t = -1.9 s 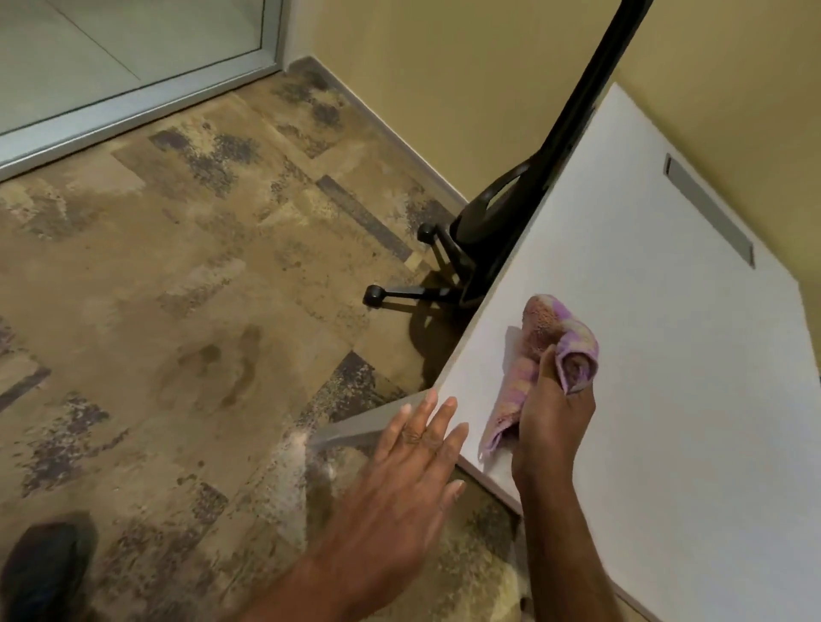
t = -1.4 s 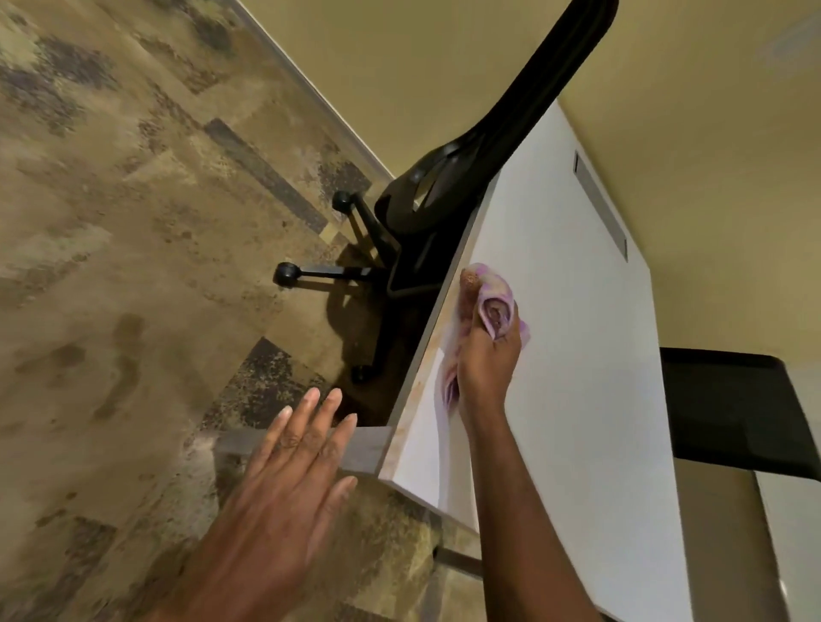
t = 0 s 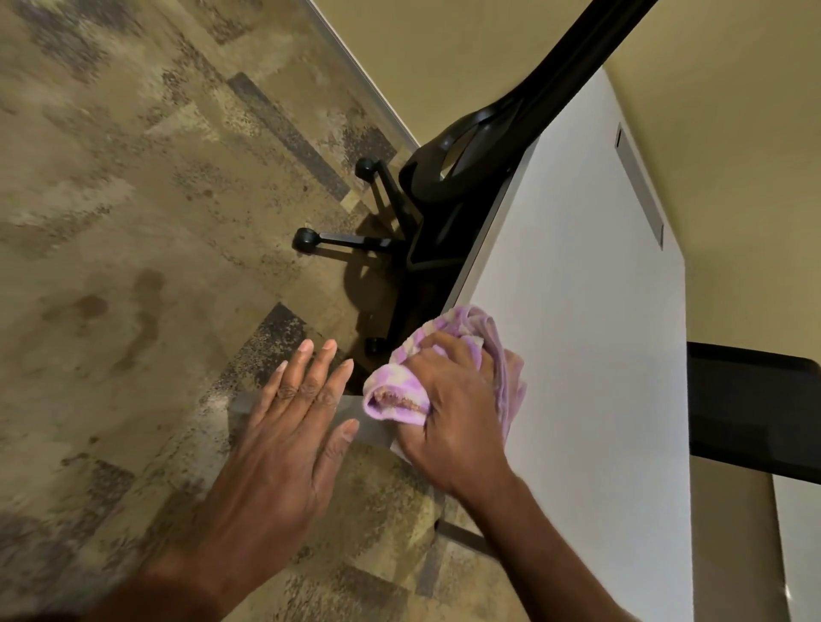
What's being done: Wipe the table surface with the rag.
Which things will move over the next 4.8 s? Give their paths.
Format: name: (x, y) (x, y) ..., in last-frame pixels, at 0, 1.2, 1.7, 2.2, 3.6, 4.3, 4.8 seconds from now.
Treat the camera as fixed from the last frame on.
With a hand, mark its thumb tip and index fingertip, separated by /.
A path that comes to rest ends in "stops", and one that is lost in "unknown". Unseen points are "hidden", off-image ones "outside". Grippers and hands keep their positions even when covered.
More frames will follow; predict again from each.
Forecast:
purple and cream zigzag rag: (446, 368) (449, 358) (421, 433) (446, 464) (485, 494) (550, 549) (613, 608)
left hand: (350, 422)/(349, 358) (340, 451)/(341, 389) (334, 446)/(330, 387) (354, 475)/(351, 410) (478, 574)/(474, 501) (509, 563)/(517, 511) (504, 553)/(513, 501)
right hand: (397, 394)/(391, 388) (401, 375)/(401, 359) (359, 483)/(361, 451) (409, 524)/(406, 492) (419, 524)/(458, 481) (511, 582)/(519, 550) (574, 614)/(581, 594)

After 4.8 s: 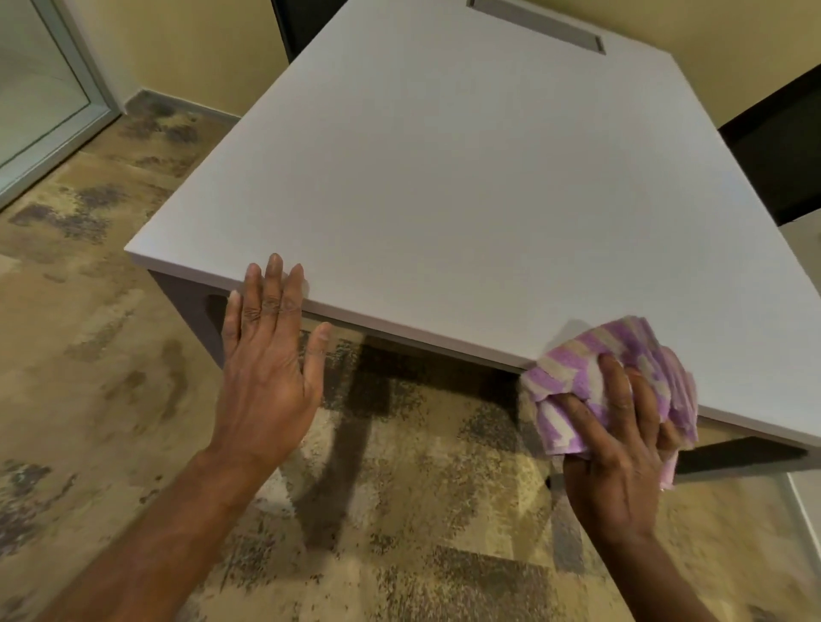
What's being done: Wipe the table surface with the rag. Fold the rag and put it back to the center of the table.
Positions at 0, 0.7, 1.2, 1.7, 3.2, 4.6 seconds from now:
purple and cream zigzag rag: (611, 391) (644, 381) (411, 311) (178, 258) hidden outside
left hand: (320, 330)/(290, 268) (313, 332)/(287, 271) (256, 325)/(234, 266) (14, 281)/(56, 264) unknown
right hand: (563, 421)/(560, 395) (598, 424)/(655, 377) (362, 341)/(380, 274) (129, 299)/(126, 240) outside/(52, 109) outside

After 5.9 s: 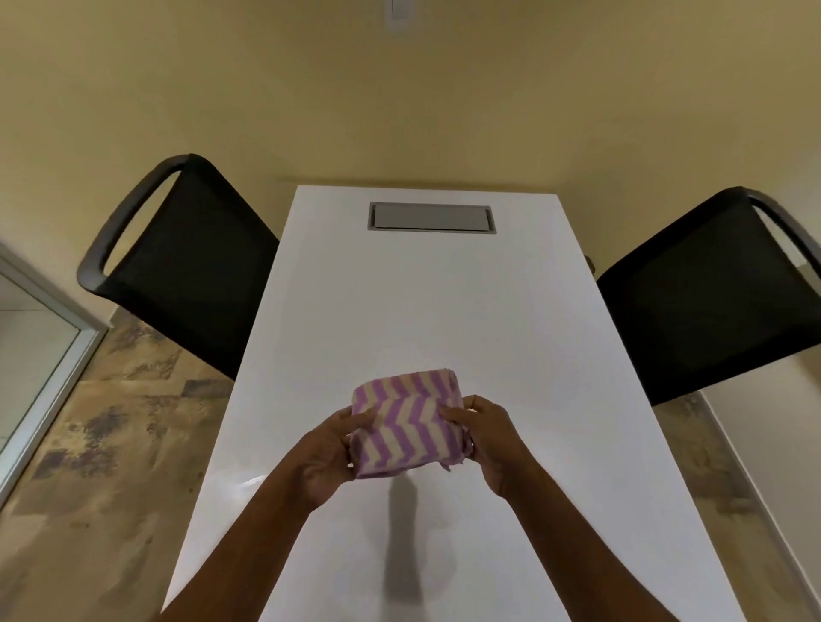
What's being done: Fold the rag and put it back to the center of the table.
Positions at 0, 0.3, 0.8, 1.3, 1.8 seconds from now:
purple and cream zigzag rag: (408, 422) (442, 366) (450, 309) stops
left hand: (379, 418)/(381, 410) (419, 373)/(412, 367) (433, 313)/(415, 300) (433, 319)/(415, 302) (431, 328)/(425, 309)
right hand: (441, 411)/(447, 418) (475, 358)/(477, 356) (476, 304)/(488, 292) (465, 305)/(475, 290) (460, 311)/(463, 304)

